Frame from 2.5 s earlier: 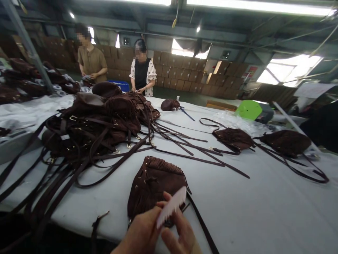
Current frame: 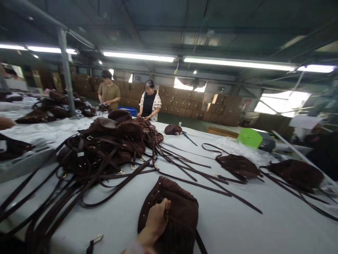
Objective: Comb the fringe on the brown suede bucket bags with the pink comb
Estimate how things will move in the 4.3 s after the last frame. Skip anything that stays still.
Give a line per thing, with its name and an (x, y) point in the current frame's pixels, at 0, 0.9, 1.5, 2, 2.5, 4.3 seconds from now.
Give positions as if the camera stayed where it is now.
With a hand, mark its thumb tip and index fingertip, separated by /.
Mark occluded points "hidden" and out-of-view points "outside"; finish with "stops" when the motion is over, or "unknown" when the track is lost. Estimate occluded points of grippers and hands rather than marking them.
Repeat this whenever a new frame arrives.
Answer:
brown suede fringed bucket bag: (172, 214) (168, 213) (168, 212) (167, 212) (160, 213) (165, 212)
pink wide-tooth comb: hidden hidden (152, 238) (167, 223) (171, 223) (152, 237)
left hand: (166, 200)/(168, 203) (162, 206)/(165, 210) (167, 218)/(165, 223) (153, 192)/(153, 206) (153, 235)/(144, 218) (150, 190)/(151, 201)

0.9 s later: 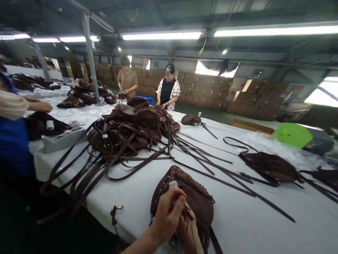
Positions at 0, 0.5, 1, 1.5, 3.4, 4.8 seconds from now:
brown suede fringed bucket bag: (187, 203) (186, 201) (185, 201) (177, 200) (182, 200) (176, 203)
pink wide-tooth comb: hidden (169, 220) (184, 211) (187, 211) (170, 221) (200, 235)
left hand: (182, 195)/(184, 200) (184, 206)/(181, 210) (171, 179)/(170, 193) (170, 218)/(160, 201) (168, 177)/(168, 188) (177, 230)/(170, 241)

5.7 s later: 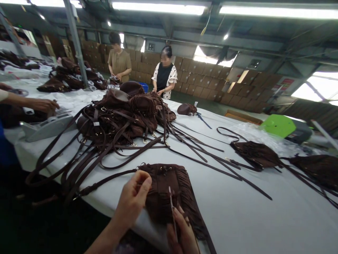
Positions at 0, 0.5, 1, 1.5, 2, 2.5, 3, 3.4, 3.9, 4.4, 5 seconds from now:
brown suede fringed bucket bag: (166, 192) (175, 200) (183, 209) (195, 227) outside outside (238, 251) (224, 249) (219, 242) (193, 221) (173, 223)
pink wide-tooth comb: (173, 210) (136, 241) outside outside (245, 237) outside (243, 198) (257, 218) (236, 210) (210, 196) (183, 180)
right hand: (172, 205)/(162, 201) outside/(144, 232) (221, 251)/(214, 251) outside/(234, 253) outside/(247, 242) outside (253, 207)/(241, 193) (275, 236)/(256, 211) (259, 227)/(244, 213) unknown

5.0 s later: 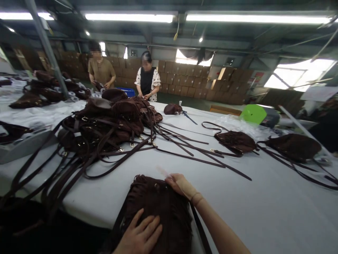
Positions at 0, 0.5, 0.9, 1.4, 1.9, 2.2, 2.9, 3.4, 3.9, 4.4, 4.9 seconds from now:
brown suede fringed bucket bag: (157, 215) (153, 193) (153, 192) (155, 193) (151, 193) (151, 194) (144, 190) (163, 187) (164, 180) (148, 185) (138, 189)
pink wide-tooth comb: (166, 174) (169, 182) (172, 188) (160, 192) (157, 191) (150, 172) (140, 179) (136, 195) (133, 206) (138, 190) (143, 177)
left hand: (148, 232)/(160, 224) (146, 163)/(145, 160) (144, 179)/(149, 174) (142, 202)/(139, 207) (133, 193)/(134, 207) (134, 193)/(134, 207) (118, 170)/(119, 160) (148, 169)/(149, 174) (148, 166)/(149, 165) (149, 157)/(150, 161) (123, 169)/(117, 146)

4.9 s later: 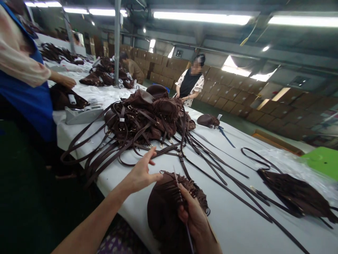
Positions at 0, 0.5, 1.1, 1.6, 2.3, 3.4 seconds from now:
brown suede fringed bucket bag: (173, 208) (178, 209) (183, 210) (185, 210) (186, 208) (182, 202)
pink wide-tooth comb: (180, 196) (165, 203) (193, 207) (189, 203) (173, 181) hidden
right hand: (177, 183)/(177, 194) (169, 201)/(161, 199) (196, 209)/(197, 199) (195, 207)/(192, 195) (174, 197)/(173, 200) unknown

